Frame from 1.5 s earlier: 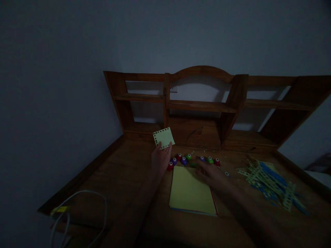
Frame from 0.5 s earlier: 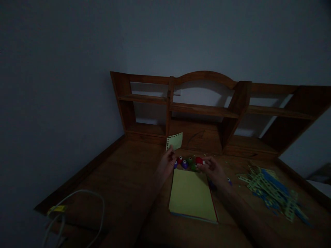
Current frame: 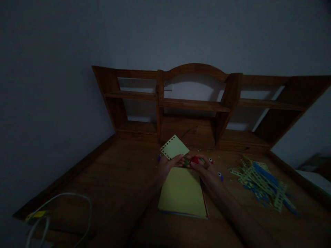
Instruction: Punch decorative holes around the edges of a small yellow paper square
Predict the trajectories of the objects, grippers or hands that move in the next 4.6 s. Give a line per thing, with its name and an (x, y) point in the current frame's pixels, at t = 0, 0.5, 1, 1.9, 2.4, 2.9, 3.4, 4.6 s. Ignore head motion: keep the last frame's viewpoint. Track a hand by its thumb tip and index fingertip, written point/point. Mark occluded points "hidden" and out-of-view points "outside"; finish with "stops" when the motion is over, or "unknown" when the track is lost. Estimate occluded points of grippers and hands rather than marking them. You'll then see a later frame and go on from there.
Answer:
small yellow paper square: (174, 148) (177, 148) (176, 148) (178, 150) (179, 151) (182, 153) (183, 154) (181, 149)
red craft punch: (195, 161) (195, 160) (193, 161) (190, 162) stops
left hand: (182, 156)/(182, 156) (181, 156)/(182, 161) (182, 156)/(180, 162) (182, 157)/(182, 165) (183, 158)/(183, 166) (185, 160)/(185, 168) (185, 161)/(183, 169) (182, 158)/(183, 165)
right hand: (194, 163)/(195, 157) (199, 158)/(197, 154) (193, 164)/(193, 158) (190, 167)/(191, 159) (189, 168)/(190, 161) (191, 165)/(191, 161) stops

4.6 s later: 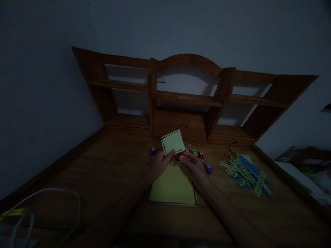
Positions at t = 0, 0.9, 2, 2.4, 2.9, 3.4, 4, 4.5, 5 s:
small yellow paper square: (173, 143) (167, 139) (163, 139) (160, 138) (160, 138) (160, 138) (160, 136) (173, 144) (177, 150)
red craft punch: (182, 156) (185, 154) (197, 148) (200, 143) (192, 150) (186, 156) (186, 156) (186, 156) hidden
left hand: (174, 152)/(175, 158) (171, 148)/(170, 149) (163, 145)/(163, 148) (159, 144)/(160, 145) (160, 144)/(160, 146) (160, 144)/(161, 145) (166, 147)/(166, 147) (177, 157)/(175, 161) (176, 154)/(181, 161)
right hand: (181, 158)/(182, 155) (190, 150)/(185, 153) (202, 145)/(196, 147) (204, 143)/(201, 140) (192, 158)/(190, 158) (191, 154)/(186, 153) (191, 155)/(186, 153) (191, 155)/(186, 153) (184, 161)/(180, 155)

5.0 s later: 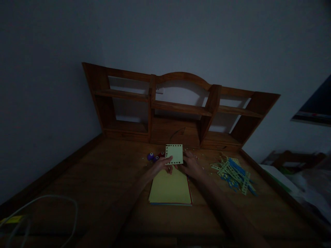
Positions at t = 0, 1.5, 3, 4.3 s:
green craft punch: hidden (193, 153) (183, 161) (183, 161)
left hand: (173, 158)/(177, 164) (172, 156)/(169, 165) (176, 158)/(174, 157) (176, 159)/(174, 157)
right hand: (180, 164)/(177, 159) (194, 155)/(192, 148) (181, 168)/(182, 157) (181, 169)/(181, 159)

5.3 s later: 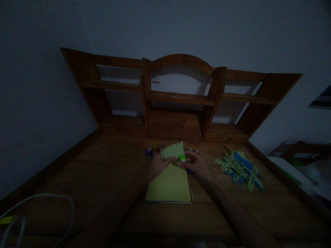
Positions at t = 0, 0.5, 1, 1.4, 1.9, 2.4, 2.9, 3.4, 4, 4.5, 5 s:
small yellow paper square: (173, 152) (173, 152) (168, 146) (168, 146) (168, 143) (172, 141) (178, 145) (178, 144) (175, 144) stops
left hand: (175, 157)/(174, 152) (176, 158)/(175, 150) (172, 153)/(172, 156) (172, 152)/(171, 156) (168, 150)/(168, 156) (170, 150)/(171, 152) (172, 152)/(171, 153) (174, 154)/(173, 153) (173, 154)/(171, 157) stops

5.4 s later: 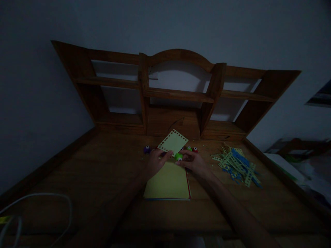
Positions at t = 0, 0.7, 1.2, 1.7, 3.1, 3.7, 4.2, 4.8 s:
small yellow paper square: (173, 143) (170, 143) (168, 146) (168, 149) (173, 154) (170, 150) (172, 145) (173, 145)

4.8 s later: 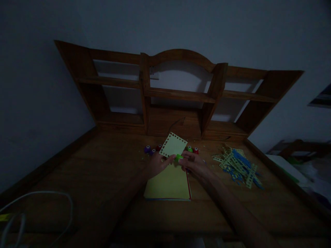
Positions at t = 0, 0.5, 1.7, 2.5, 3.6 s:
green craft punch: (178, 158) (178, 159) (178, 160) (180, 160) (191, 152)
left hand: (174, 157)/(175, 155) (175, 157)/(173, 163) (175, 158)/(172, 164) (174, 157)/(173, 162) (171, 153)/(171, 158)
right hand: (179, 162)/(178, 157) (180, 161)/(178, 158) (179, 162)/(178, 158) (179, 163)/(178, 157) (193, 145)/(187, 151)

